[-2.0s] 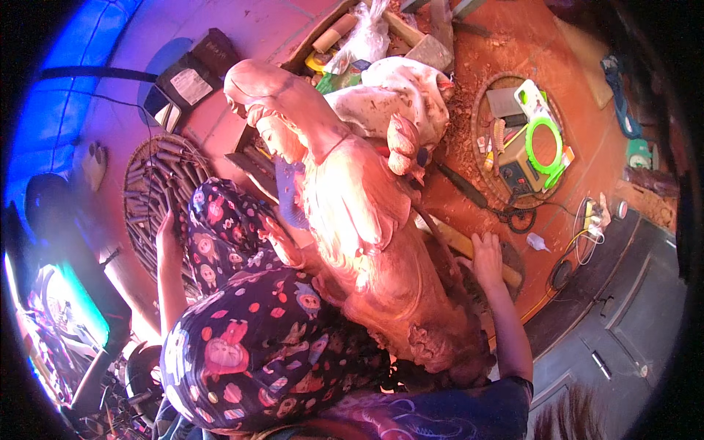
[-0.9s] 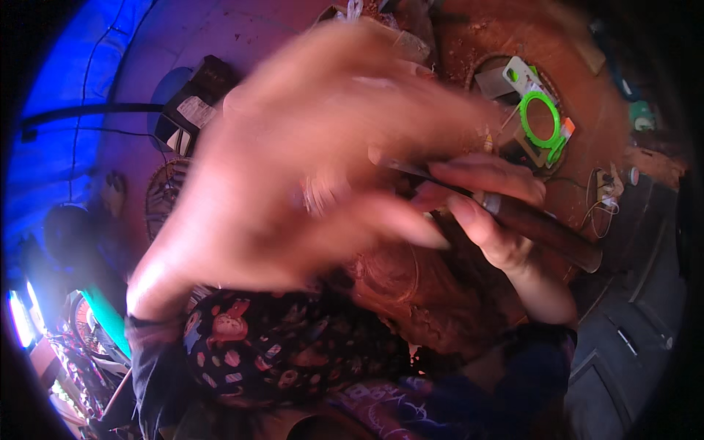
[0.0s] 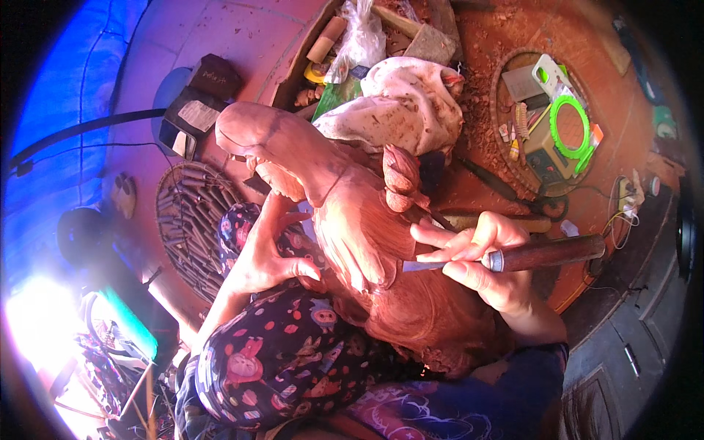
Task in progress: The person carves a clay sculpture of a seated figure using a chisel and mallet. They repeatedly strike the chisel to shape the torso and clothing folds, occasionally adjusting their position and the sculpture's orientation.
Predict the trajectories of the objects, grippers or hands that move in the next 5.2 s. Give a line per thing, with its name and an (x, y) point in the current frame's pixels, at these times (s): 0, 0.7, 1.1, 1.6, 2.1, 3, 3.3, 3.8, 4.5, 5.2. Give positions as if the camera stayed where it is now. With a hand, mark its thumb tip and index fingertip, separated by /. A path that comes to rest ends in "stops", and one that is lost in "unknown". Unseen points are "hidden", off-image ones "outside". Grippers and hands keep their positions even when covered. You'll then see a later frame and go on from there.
flat chisel with dark wooden handle: (513, 260) (511, 256) (509, 258) (497, 277) (506, 248) (489, 291) (484, 293) (472, 297) (493, 297) (497, 284)
left hand: (321, 277)/(298, 176) (330, 274)/(301, 183) (331, 275)/(298, 176) (329, 274)/(295, 177) (330, 273)/(296, 176) (332, 275)/(296, 182) (333, 272)/(299, 179) stops
right hand: (445, 267)/(469, 260) (446, 264)/(467, 259) (441, 267)/(463, 261) (427, 275)/(455, 271) (442, 258)/(464, 253) (421, 282)/(450, 281) (417, 279)/(446, 279) (410, 280)/(434, 278) (431, 280)/(454, 280) (430, 269)/(459, 260)

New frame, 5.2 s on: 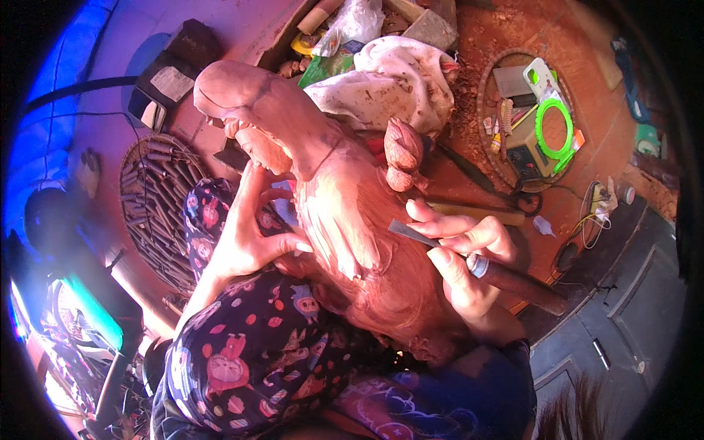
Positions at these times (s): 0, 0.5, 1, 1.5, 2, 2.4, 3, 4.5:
flat chisel with dark wooden handle: (491, 272) (510, 205) (500, 198) (487, 182) (499, 201) (502, 312) (468, 321) (464, 308)
left hand: (311, 250)/(275, 150) (305, 243)/(272, 147) (297, 236)/(263, 143) (297, 238)/(268, 145) (293, 241)/(263, 149) (241, 228)/(234, 172) (499, 398)/(527, 384) (491, 370)/(517, 356)
right hand: (421, 254)/(452, 246) (447, 226)/(470, 211) (447, 239)/(454, 217) (446, 239)/(447, 216) (428, 232)/(450, 214) (432, 262)/(462, 274) (412, 290)/(449, 280) (405, 277)/(432, 267)

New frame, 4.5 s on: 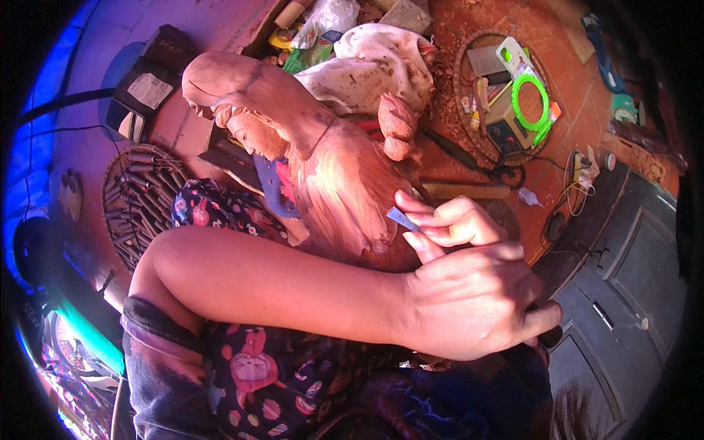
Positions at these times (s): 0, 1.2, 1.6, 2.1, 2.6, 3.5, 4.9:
flat chisel with dark wooden handle: (471, 273) (465, 261) (483, 267) (468, 268) (457, 260) (463, 275) (465, 261)
wooden mallet bar: (464, 191) (464, 191) (464, 191) (464, 191) (464, 191) (458, 191) (543, 251)
left hand: (506, 332)/(529, 313) (505, 327)/(508, 315) (538, 313)/(532, 297) (515, 321)/(517, 295) (486, 328)/(507, 299) (507, 332)/(531, 300) (516, 328)/(529, 291)
right hand: (409, 249)/(435, 236) (411, 235)/(432, 221) (420, 240)/(439, 225) (407, 239)/(423, 223) (408, 236)/(418, 218) (460, 201)/(457, 179) (525, 217)/(543, 229)

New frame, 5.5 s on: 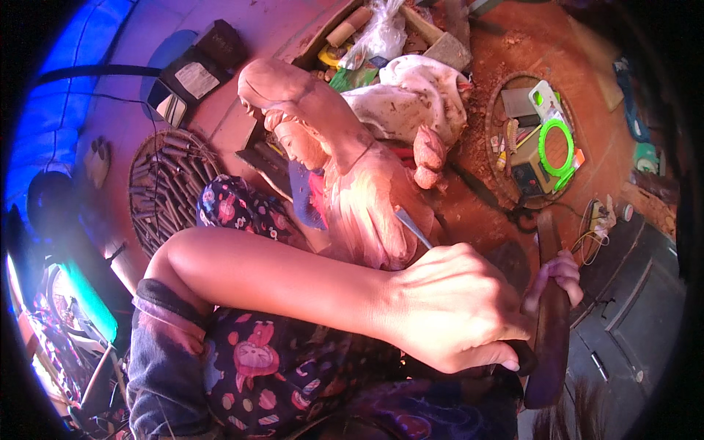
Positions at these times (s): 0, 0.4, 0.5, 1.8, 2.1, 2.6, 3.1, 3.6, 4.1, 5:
flat chisel with dark wooden handle: (466, 286) (445, 315) (418, 331) hidden hidden hidden hidden hidden hidden hidden
wooden mallet bar: (553, 302) (568, 300) (572, 307) (666, 294) hidden (641, 303) (582, 320) (608, 281) (626, 254) (615, 289)
narrow gouge chisel with wooden handle: hidden hidden hidden hidden hidden hidden hidden (421, 308) (537, 275) (522, 262)
left hand: (507, 364)/(517, 331) (440, 393)/(436, 370) (406, 392)/(405, 373) (193, 258)/(191, 260) (194, 250)/(191, 255) (187, 193)/(188, 193) (183, 190)/(178, 192) (421, 350)/(464, 325) (569, 310)/(608, 274) (573, 286)/(592, 233)
right hand: (543, 264)/(559, 279) (548, 255)/(565, 267) (554, 256)/(571, 266) unknown

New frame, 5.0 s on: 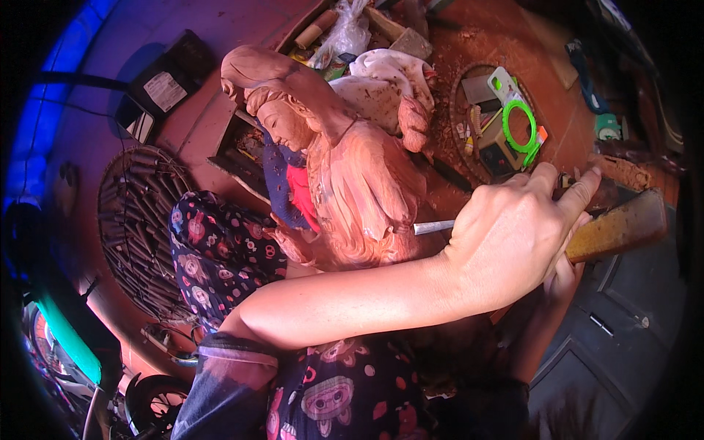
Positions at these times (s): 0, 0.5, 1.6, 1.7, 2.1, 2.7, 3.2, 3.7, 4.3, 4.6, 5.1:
wooden mallet bar: (605, 232) (606, 234) (602, 233) (598, 231) (604, 234) (612, 246) (620, 240) (613, 241) (612, 248) (609, 243) (616, 249)
narrow gouge chisel with wooden handle: (517, 214) (514, 212) (513, 214) (513, 214) (514, 216) (515, 225) (526, 227) (518, 212) (520, 225) stops
left hand: (571, 224)/(575, 172) (567, 223)/(570, 172) (566, 231)/(565, 183) (565, 231)/(567, 184) (573, 232)/(581, 184) (574, 249)/(587, 198) (586, 254)/(597, 201) (575, 227)/(578, 175) (570, 244)/(579, 196) (575, 240)/(588, 186) (576, 247)/(589, 191)
right hand: (548, 246)/(561, 226) (548, 248)/(562, 228) (555, 244)/(566, 233) (556, 243)/(566, 234) (557, 250)/(569, 234) (566, 251)/(574, 241) (559, 250)/(573, 229) (556, 251)/(572, 236) (562, 257)/(577, 243) (562, 251)/(574, 242) (575, 253)/(603, 221)

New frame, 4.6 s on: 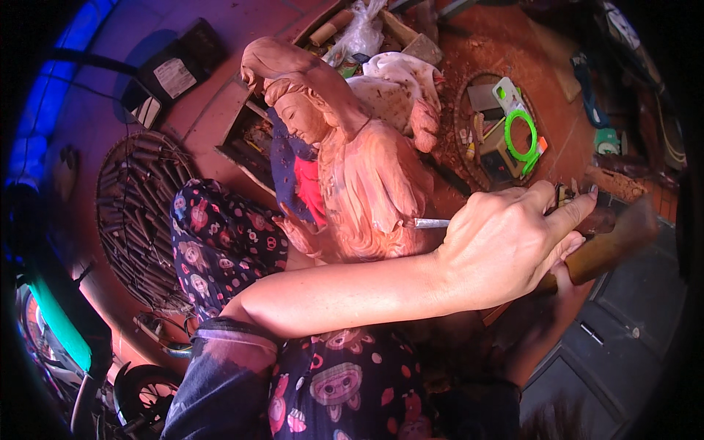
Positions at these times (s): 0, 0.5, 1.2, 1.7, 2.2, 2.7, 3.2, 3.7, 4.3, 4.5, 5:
wooden mallet bar: (603, 251) (609, 257) (613, 258) (616, 261) (603, 250) (611, 256) (615, 264) (625, 266) (618, 263) (607, 250) (615, 260)
narrow gouge chisel with wooden handle: (517, 222) (517, 226) (526, 216) (522, 210) (522, 217) (522, 222) (521, 226) (528, 252) (524, 208) (523, 211) (521, 218)
left hand: (571, 243)/(585, 194) (572, 249)/(585, 199) (577, 242)/(588, 187) (575, 232)/(586, 175) (571, 244)/(586, 191) (576, 244)/(596, 191) (576, 250)/(597, 195) (577, 279)/(598, 233) (577, 230)/(588, 174) (576, 234)/(587, 178) (572, 245)/(584, 192)
right hand: (557, 256)/(569, 248) (569, 259)/(597, 230) (559, 262)/(574, 248) (561, 263)/(579, 251) (560, 262)/(577, 249) (561, 262)/(580, 247) (562, 271)/(576, 256) (565, 258)/(584, 244) (564, 264)/(582, 253) (561, 258)/(576, 246) (562, 264)/(580, 242)

